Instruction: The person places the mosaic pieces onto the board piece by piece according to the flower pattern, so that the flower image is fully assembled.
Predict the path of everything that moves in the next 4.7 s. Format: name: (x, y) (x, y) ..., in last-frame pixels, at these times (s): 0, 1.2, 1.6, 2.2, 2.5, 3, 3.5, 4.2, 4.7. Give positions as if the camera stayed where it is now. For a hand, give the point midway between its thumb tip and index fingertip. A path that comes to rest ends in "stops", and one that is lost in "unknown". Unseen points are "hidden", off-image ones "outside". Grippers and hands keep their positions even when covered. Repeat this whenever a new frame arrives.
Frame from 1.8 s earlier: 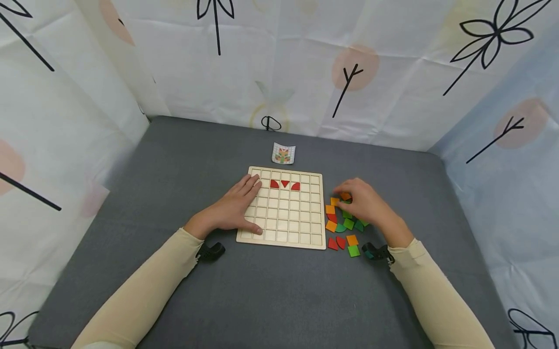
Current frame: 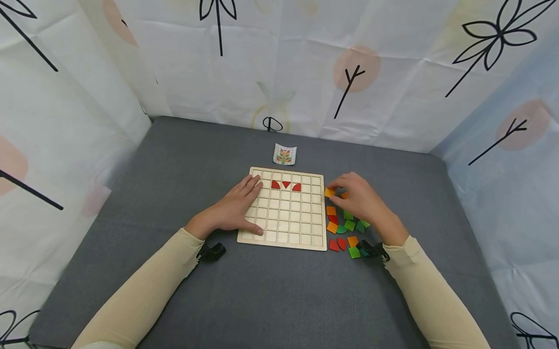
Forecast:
orange square mosaic tile: (329, 193) (309, 186) (302, 185) (290, 184) (285, 186) (281, 188) (277, 191) stops
right hand: (328, 196) (308, 189) (301, 187) (289, 186) (284, 187) (279, 190) (275, 192) stops

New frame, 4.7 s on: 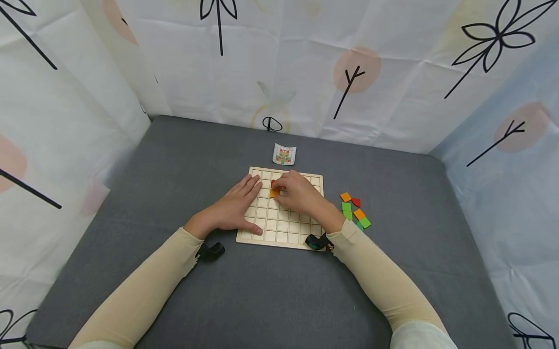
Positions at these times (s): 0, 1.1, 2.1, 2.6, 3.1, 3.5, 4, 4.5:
right hand: (272, 195) (309, 182) (338, 180) (345, 179) (349, 181) (351, 184) (349, 191) (348, 197)

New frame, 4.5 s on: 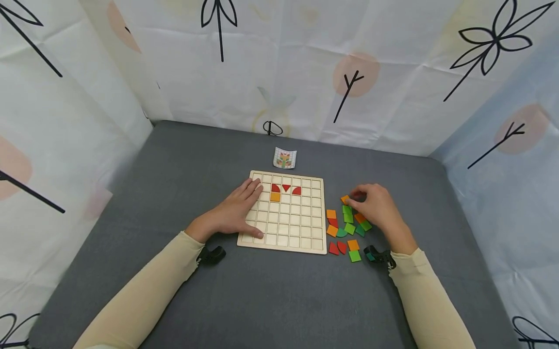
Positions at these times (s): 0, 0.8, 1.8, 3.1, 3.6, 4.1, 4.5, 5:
orange square mosaic tile: (346, 200) (345, 199) (345, 197) (336, 190) (330, 189) (325, 189) (320, 189) (309, 189)
right hand: (348, 200) (345, 202) (344, 201) (335, 194) (329, 193) (323, 194) (317, 193) (307, 192)

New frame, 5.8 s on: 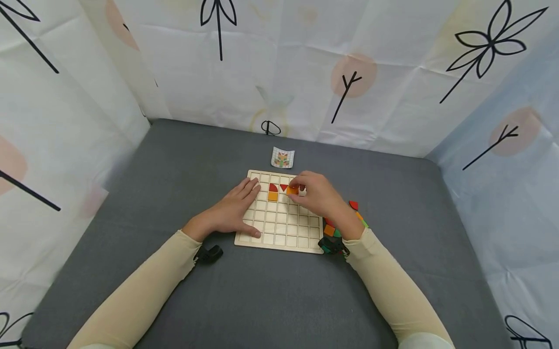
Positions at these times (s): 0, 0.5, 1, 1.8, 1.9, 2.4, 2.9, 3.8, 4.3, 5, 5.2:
right hand: (288, 195) (281, 195) (279, 198) (279, 199) (279, 199) (280, 198) (293, 196) (320, 191) (331, 195) (331, 210) (329, 212)

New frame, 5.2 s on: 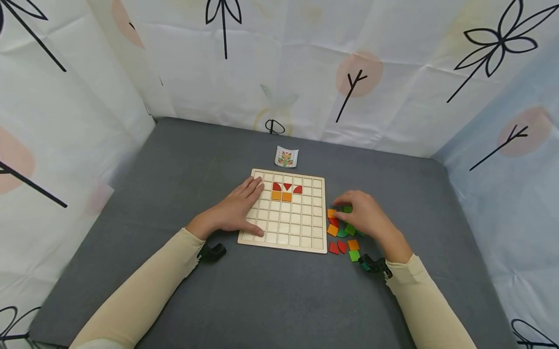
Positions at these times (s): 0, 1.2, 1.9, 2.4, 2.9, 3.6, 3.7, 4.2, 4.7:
orange square mosaic tile: (332, 213) (332, 210) (329, 199) (318, 194) (313, 193) (304, 193) (303, 193) (298, 195) (297, 197)
right hand: (333, 212) (330, 213) (327, 204) (316, 198) (311, 195) (303, 196) (302, 196) (295, 198) (294, 199)

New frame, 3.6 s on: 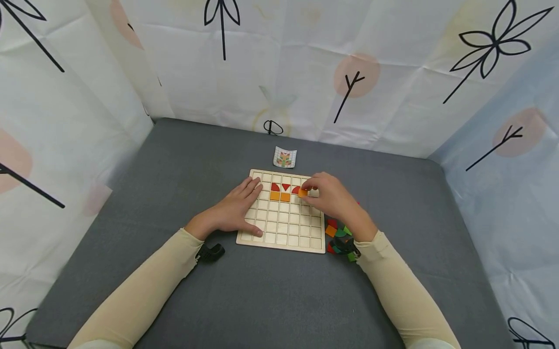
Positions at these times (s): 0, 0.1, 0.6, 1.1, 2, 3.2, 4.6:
right hand: (301, 196) (300, 197) (293, 198) (293, 200) (295, 199) (335, 192) (341, 228)

